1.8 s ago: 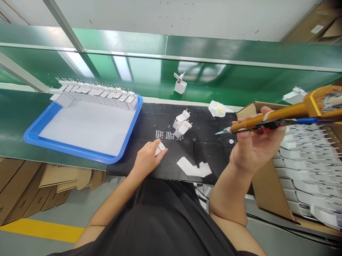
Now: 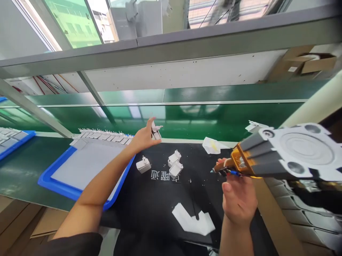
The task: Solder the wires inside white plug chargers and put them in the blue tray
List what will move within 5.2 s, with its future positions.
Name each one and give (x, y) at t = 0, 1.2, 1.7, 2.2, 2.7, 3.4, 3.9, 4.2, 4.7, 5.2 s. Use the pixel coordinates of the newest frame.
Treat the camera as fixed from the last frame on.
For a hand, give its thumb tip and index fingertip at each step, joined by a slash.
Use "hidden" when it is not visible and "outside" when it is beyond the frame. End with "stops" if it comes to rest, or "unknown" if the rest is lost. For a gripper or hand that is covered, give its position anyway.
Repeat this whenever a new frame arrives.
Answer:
white plug charger: (156, 132) (153, 197) (161, 206) (161, 214) (163, 217) (160, 207) (156, 206) (157, 209) (162, 216) (163, 201)
small white wad: (226, 185) (226, 185) (217, 181) (168, 202) (168, 204) (195, 199) (231, 186) (227, 188) (212, 191) (212, 191)
left hand: (159, 141)/(154, 119) (157, 201)/(157, 190) (167, 212)/(164, 194) (168, 218)/(167, 199) (167, 218)/(166, 203) (168, 214)/(164, 196) (165, 224)/(160, 198) (166, 227)/(162, 202) (160, 221)/(171, 195) (160, 204)/(161, 183)

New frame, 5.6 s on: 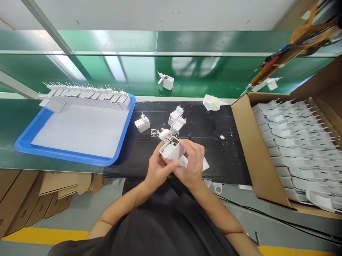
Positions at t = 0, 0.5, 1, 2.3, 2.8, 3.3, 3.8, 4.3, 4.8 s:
orange pneumatic glue dispenser: (273, 66) (273, 66) (273, 66) (273, 66) (286, 52) hidden hidden hidden hidden
white plug charger: (171, 149) (159, 147) (140, 146) (139, 148) (148, 149) (165, 144) (167, 144) (167, 146) (170, 145)
white plug charger: (167, 82) (167, 82) (150, 82) (165, 114) stops
left hand: (175, 161)/(168, 139) (161, 149)/(161, 138) (143, 150)/(143, 137) (143, 154)/(140, 140) (152, 154)/(149, 140) (169, 150)/(166, 138) (173, 148)/(170, 134) (172, 149)/(170, 135) (178, 152)/(171, 138)
right hand: (168, 157)/(181, 141) (201, 111)/(201, 101) (153, 95)/(155, 73) (189, 111)/(189, 101) (248, 82)/(268, 66) (214, 129)/(234, 102) (187, 149)/(206, 118) (187, 153)/(206, 121) (173, 169)/(197, 132)

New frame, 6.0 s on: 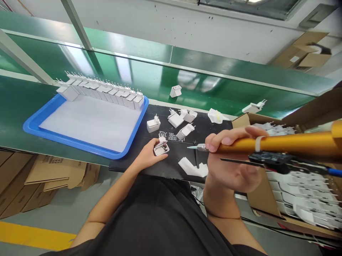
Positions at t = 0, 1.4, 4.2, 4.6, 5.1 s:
orange pneumatic glue dispenser: (289, 144) (295, 141) hidden (313, 143) (312, 150)
white plug charger: (161, 148) (163, 148) (156, 136) stops
white plug charger: (253, 107) (253, 107) (219, 82) (240, 144) (199, 163)
left hand: (167, 154)/(163, 144) (169, 148)/(167, 143) (201, 93)/(198, 91) (174, 157)/(176, 150) (170, 153)/(171, 148)
right hand: (249, 164)/(250, 131) (246, 152)/(260, 129) unknown

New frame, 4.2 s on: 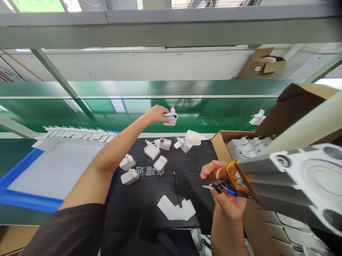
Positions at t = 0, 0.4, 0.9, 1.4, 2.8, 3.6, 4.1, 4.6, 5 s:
orange pneumatic glue dispenser: hidden (234, 188) (217, 206) (203, 234) (188, 254) outside (193, 223) (198, 209) (203, 202)
white plug charger: (170, 118) (130, 215) (128, 224) (143, 209) (143, 211) (117, 212) (96, 239) (106, 222) (114, 210)
left hand: (168, 123)/(166, 121) (146, 201)/(149, 190) (143, 195)/(147, 186) (162, 201)/(159, 185) (167, 207)/(160, 190) (146, 200)/(143, 185) (129, 223)/(131, 205) (139, 209)/(137, 194) (145, 197)/(143, 188)

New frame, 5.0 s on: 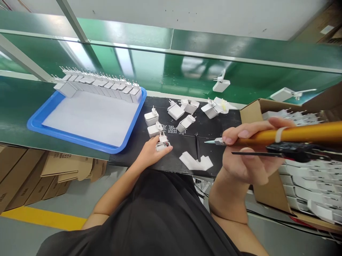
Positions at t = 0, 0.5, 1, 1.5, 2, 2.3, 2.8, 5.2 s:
orange pneumatic glue dispenser: (302, 135) (312, 136) (317, 138) (319, 139) (319, 141) (320, 140) (316, 142) (290, 122)
white plug charger: (154, 129) (154, 129) (154, 129) (154, 129) (154, 129) (158, 123) (157, 123) hidden
white plug charger: (162, 144) (164, 144) (164, 148) (164, 147) (162, 133) (160, 130) (162, 128) hidden
left hand: (170, 148)/(167, 142) (167, 148)/(169, 133) (167, 150)/(163, 143) (167, 149)/(164, 138) (165, 138)/(165, 121) (162, 137)/(159, 108) (163, 129)/(153, 104) (137, 72)/(140, 56)
right hand: (242, 148)/(274, 121) (246, 149)/(276, 122) (250, 151)/(281, 123) (251, 153)/(283, 125) (252, 155)/(282, 128) (252, 153)/(281, 128) (255, 154)/(284, 127) (244, 130)/(267, 113)

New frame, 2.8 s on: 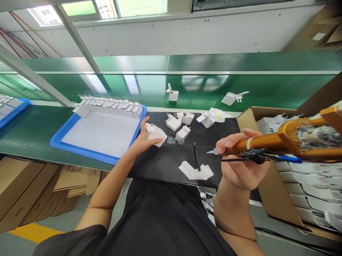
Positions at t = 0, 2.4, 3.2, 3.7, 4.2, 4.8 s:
orange pneumatic glue dispenser: (270, 143) (262, 128) (272, 129) (276, 125) (268, 127) (263, 135)
white plug charger: (173, 95) (173, 95) (166, 109) (157, 118) (163, 129) (171, 147)
white plug charger: (229, 99) (229, 99) (229, 99) (182, 87) (170, 102) (156, 114)
left hand: (160, 140)/(152, 118) (139, 93)/(141, 81) (161, 108)/(164, 112) (171, 99)/(179, 90) (168, 115)/(162, 113) (172, 149)/(169, 134)
right hand: (230, 156)/(246, 132) (228, 137)/(243, 121) (238, 135)/(249, 119) (240, 133)/(252, 115) (229, 136)/(248, 118) (223, 150)/(243, 125)

